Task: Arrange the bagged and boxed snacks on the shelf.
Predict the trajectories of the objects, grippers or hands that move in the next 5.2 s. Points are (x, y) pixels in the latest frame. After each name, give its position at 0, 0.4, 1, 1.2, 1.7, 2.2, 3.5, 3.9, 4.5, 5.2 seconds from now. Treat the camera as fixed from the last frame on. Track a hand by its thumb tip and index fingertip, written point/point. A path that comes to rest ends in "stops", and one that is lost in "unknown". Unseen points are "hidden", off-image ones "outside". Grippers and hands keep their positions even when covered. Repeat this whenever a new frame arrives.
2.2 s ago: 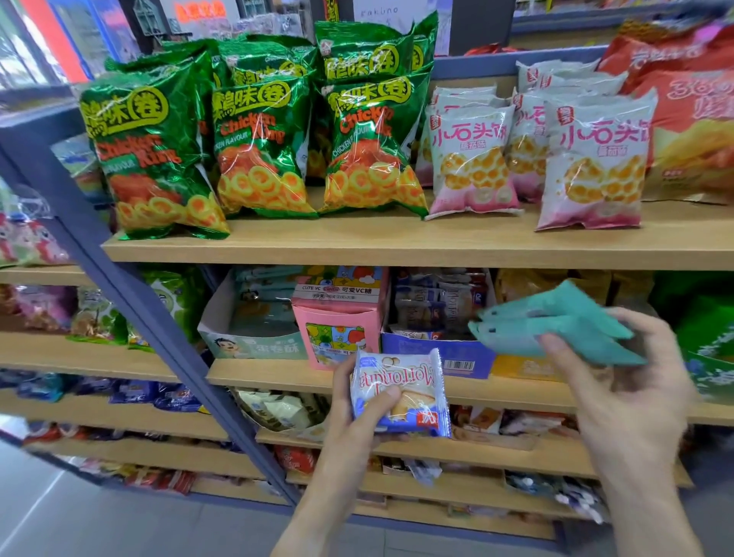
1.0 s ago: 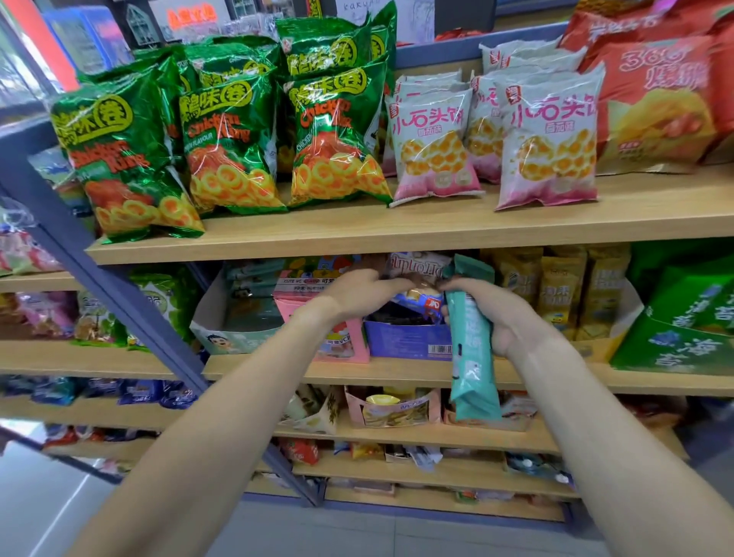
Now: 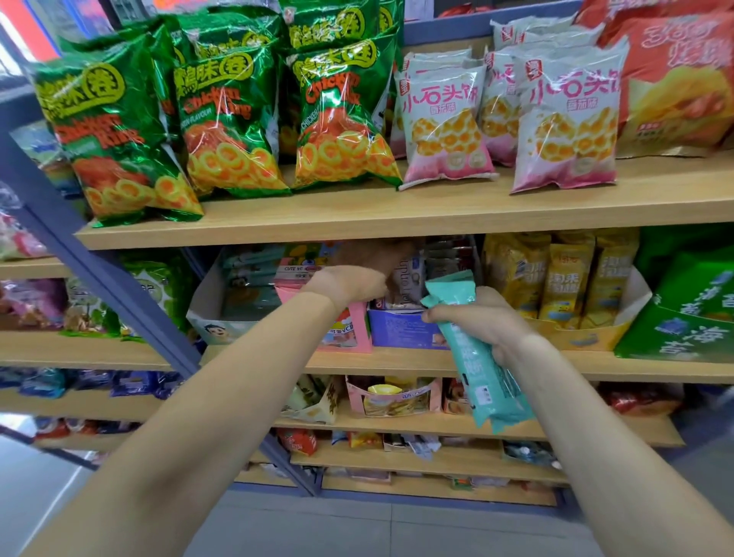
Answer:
white and brown biscuit packet: hidden hidden hidden hidden (400, 258) (400, 258) (415, 254) (403, 266) stops
teal egg roll packet: (475, 354) (470, 354) (484, 351) (471, 352) (481, 342) (468, 349) (380, 390) (386, 391) (382, 391) (386, 404)
left hand: (394, 293)/(396, 273) (389, 289)/(399, 254) (385, 290)/(388, 276) (391, 298)/(383, 299) (374, 305)/(382, 300) (392, 337)/(405, 301) (381, 396)/(385, 379) (388, 394)/(387, 376) (384, 396)/(379, 377) (391, 409)/(391, 391)
right hand: (423, 319)/(434, 311) (417, 334)/(428, 322) (429, 322)/(441, 312) (426, 319)/(441, 312) (429, 314)/(442, 306) (417, 319)/(422, 305) (427, 243)/(436, 246) (409, 263)/(418, 260) (408, 311)/(420, 313) (420, 371)/(427, 348)

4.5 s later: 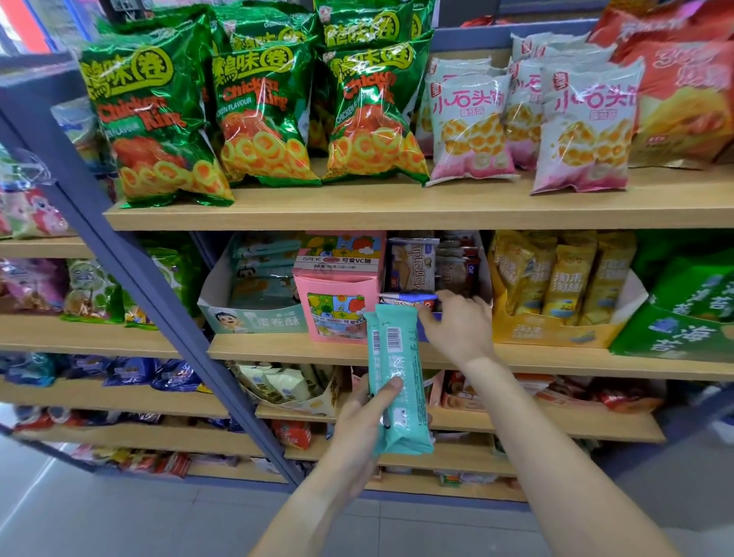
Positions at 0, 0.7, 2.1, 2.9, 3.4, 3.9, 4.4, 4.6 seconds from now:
teal egg roll packet: (399, 379) (404, 392) (336, 417) (196, 373) (199, 287) (227, 294) hidden hidden
teal egg roll packet: hidden hidden (395, 418) (213, 360) (210, 279) (236, 290) (256, 287) (257, 284)
left hand: (402, 383)/(395, 366) (410, 395)/(407, 379) (327, 407)/(345, 399) (201, 385)/(207, 355) (182, 310)/(152, 264) (208, 335)/(214, 296) (220, 337)/(225, 299) (221, 335)/(230, 301)
right hand: (421, 305)/(431, 308) (437, 360)/(443, 339) (392, 393)/(375, 393) (234, 366)/(227, 311) (248, 290)/(238, 258) (250, 297)/(250, 299) (262, 305)/(263, 304) (262, 294)/(268, 288)

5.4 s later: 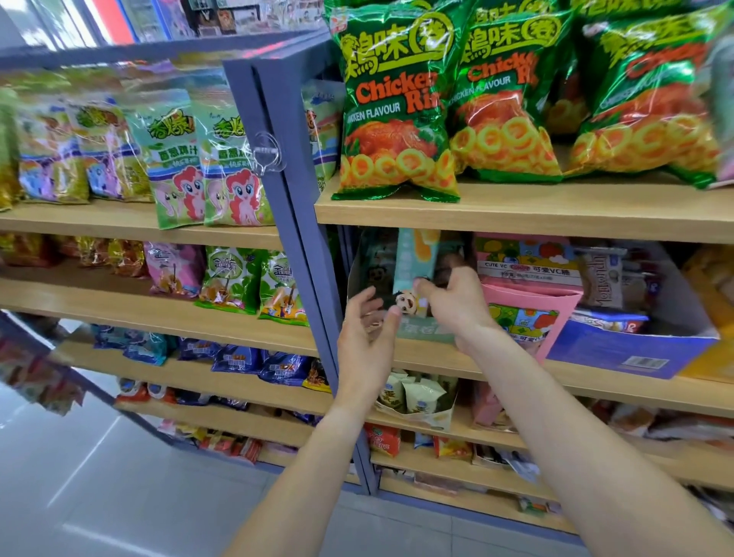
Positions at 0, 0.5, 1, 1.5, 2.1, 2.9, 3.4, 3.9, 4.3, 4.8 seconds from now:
teal egg roll packet: (415, 270) (408, 287) (408, 279) stops
left hand: (396, 307)/(379, 287) (361, 304)/(374, 281) (370, 334)/(378, 301) (366, 344)/(379, 298) (400, 356)/(405, 303) (587, 358)/(589, 301) outside outside outside outside
right hand: (418, 277)/(421, 271) (448, 300)/(439, 264) (435, 303)/(421, 295) (422, 334)/(420, 317) (455, 356)/(451, 327) (673, 377)/(700, 350) outside outside outside outside

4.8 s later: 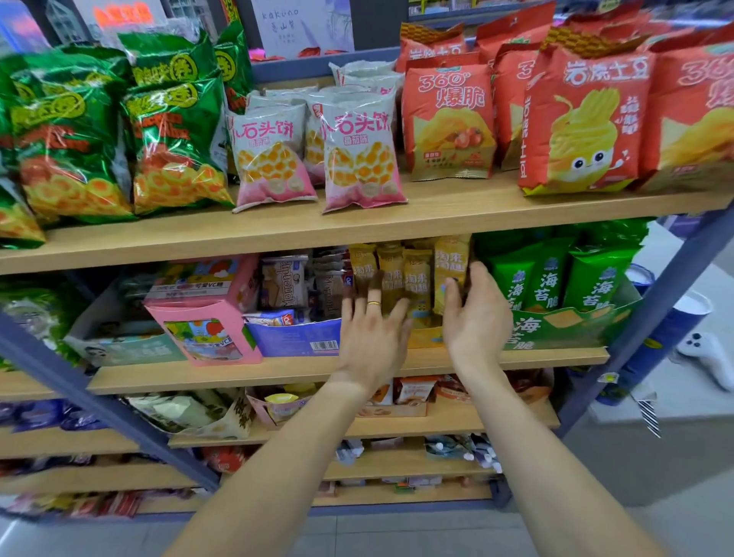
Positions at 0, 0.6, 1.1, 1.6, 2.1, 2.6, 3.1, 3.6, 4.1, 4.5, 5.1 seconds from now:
yellow snack stick packet: (450, 276) (436, 285) stops
left hand: (406, 319)/(402, 302) (403, 328)/(387, 310) (464, 335)/(478, 296) (471, 355)/(476, 313) (339, 449)/(330, 406) (163, 494)/(157, 457) (215, 482)/(206, 443) (299, 458)/(293, 417) (403, 442)/(392, 411) (394, 398)/(370, 383) (426, 415)/(418, 395)
right hand: (453, 277)/(463, 279) (447, 300)/(453, 304) (543, 317)/(552, 299) (568, 348)/(573, 315) (397, 435)/(406, 403) (220, 493)/(232, 452) (286, 480)/(295, 442) (343, 459)/(354, 426) (429, 441)/(439, 411) (419, 404)/(430, 383) (473, 414)/(473, 400)

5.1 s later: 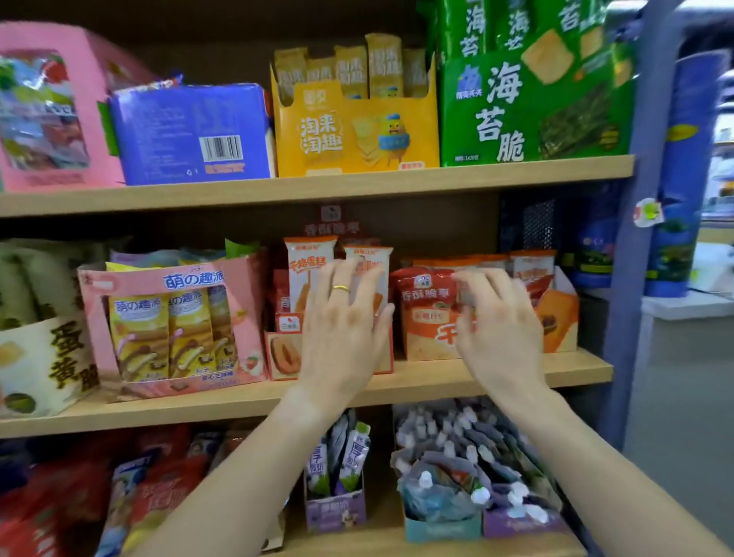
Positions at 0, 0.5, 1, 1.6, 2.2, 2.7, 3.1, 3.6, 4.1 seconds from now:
red crispy date packet: (427, 294) (446, 282) (393, 326) (353, 402) (331, 386) (327, 387) (334, 377) (335, 374) (317, 378)
red crispy date packet: (512, 286) (507, 277) (478, 316) (373, 387) hidden hidden hidden hidden hidden
orange and white cake packet: (368, 276) (368, 276) (368, 276) (368, 276) (367, 283) (365, 273) (462, 259) (466, 286) (469, 287)
left hand: (387, 301)/(372, 264) (424, 264)/(428, 250) (382, 282)/(377, 265) (371, 433)/(333, 347) (351, 413)/(327, 341) (343, 413)/(319, 342) (350, 408)/(325, 333) (351, 403)/(326, 329) (334, 409)/(309, 336)
right hand: (467, 309)/(463, 278) (533, 244)/(522, 239) (489, 260)/(483, 250) (363, 352)/(369, 327) (360, 302)/(393, 285) (357, 286)/(383, 260) (449, 278)/(478, 253) (440, 285)/(448, 289) (309, 288)/(337, 266)

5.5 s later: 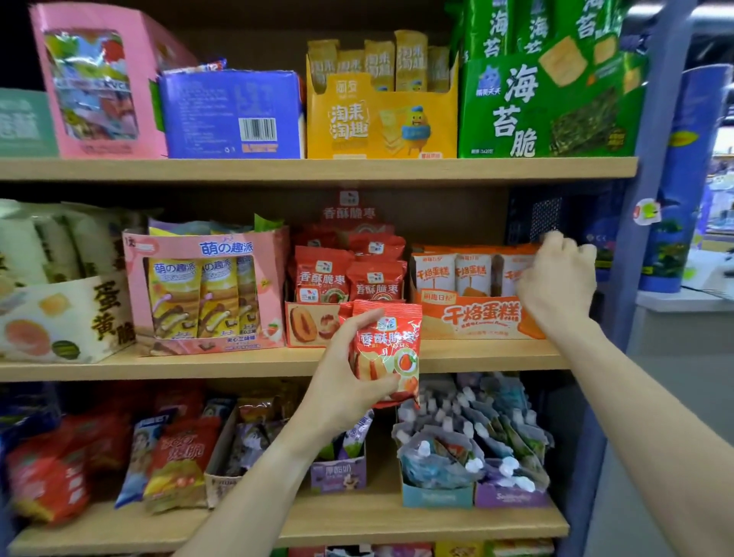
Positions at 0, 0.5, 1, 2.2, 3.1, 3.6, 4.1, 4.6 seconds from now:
red crispy date packet: (385, 350) (316, 249) (328, 252) (321, 262) (322, 271) (316, 270) stops
red crispy date packet: hidden (366, 248) (390, 261) (378, 267) stops
orange and white cake packet: (562, 270) (521, 274) stops
left hand: (402, 379)/(385, 313) (344, 263)/(341, 214) (327, 266)/(337, 214) (314, 272)/(322, 232) (301, 267)/(316, 245) (327, 309)/(324, 272) (374, 330)/(389, 292) (384, 361)/(381, 317)
right hand: (536, 266)/(550, 249) (362, 253)/(385, 226) (392, 270)/(414, 247) (339, 294)/(338, 269) (331, 310)/(327, 288) (393, 335)/(390, 303) (456, 329)/(458, 321) (445, 358)/(445, 345)

